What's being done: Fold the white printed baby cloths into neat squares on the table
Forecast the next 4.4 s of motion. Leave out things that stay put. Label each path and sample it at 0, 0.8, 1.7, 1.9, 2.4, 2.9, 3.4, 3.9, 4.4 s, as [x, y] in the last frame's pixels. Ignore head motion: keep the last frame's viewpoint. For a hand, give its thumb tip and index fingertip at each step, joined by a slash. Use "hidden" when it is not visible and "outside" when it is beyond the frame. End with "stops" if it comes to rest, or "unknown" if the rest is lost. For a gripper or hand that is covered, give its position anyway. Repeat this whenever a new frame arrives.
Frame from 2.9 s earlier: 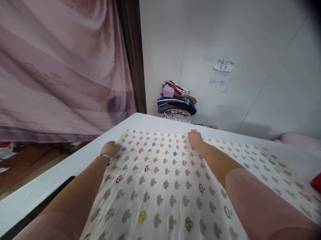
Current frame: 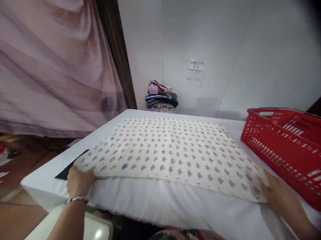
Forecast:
left hand: [90, 166]/[78, 163] [161, 180]/[162, 177] [130, 180]/[135, 179] [119, 182]/[125, 178] [83, 174]/[83, 175] unknown
right hand: [260, 182]/[259, 172] [182, 185]/[180, 184] [183, 190]/[177, 188] [181, 193]/[177, 187] [180, 193]/[177, 186] [180, 192]/[178, 186] [180, 192]/[178, 185] [180, 192]/[178, 186] [177, 189]/[175, 190]

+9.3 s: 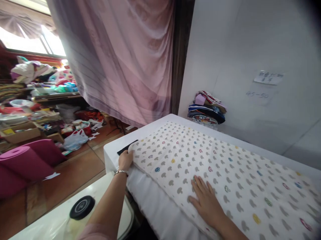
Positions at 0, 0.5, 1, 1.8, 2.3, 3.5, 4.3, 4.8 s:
white mushroom-print baby cloth: [211, 168] [220, 175] [240, 183] [261, 194] [268, 199] [259, 196] [262, 195] [224, 183]
left hand: [134, 151]/[133, 154] [168, 135]/[168, 138] outside [206, 210]/[220, 217] [206, 207]/[217, 213] [204, 215]/[210, 219] [194, 183]/[195, 177] [174, 161]/[175, 159]
right hand: [191, 197]/[191, 180] [199, 184]/[198, 171] [279, 223]/[270, 212] outside outside outside outside outside

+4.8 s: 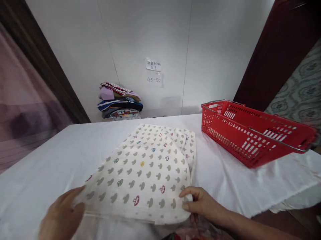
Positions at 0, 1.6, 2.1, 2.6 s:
white mushroom-print baby cloth: [148, 165] [150, 158] [155, 155] [152, 160]
left hand: [87, 194]/[90, 189] [182, 210]/[174, 215] [191, 207]/[178, 212] [185, 212]/[185, 217]
right hand: [183, 208]/[180, 199] [185, 128]/[186, 126] unknown

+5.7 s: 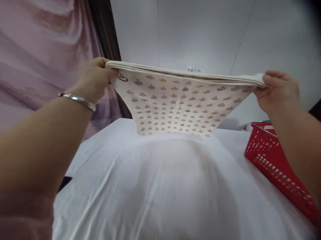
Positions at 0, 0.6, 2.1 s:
white mushroom-print baby cloth: [178, 100] [176, 149] [176, 159]
left hand: [119, 72]/[119, 69] [128, 168]/[131, 165] [160, 191]/[161, 187]
right hand: [263, 77]/[263, 71] [236, 178]/[236, 176] [185, 192]/[179, 186]

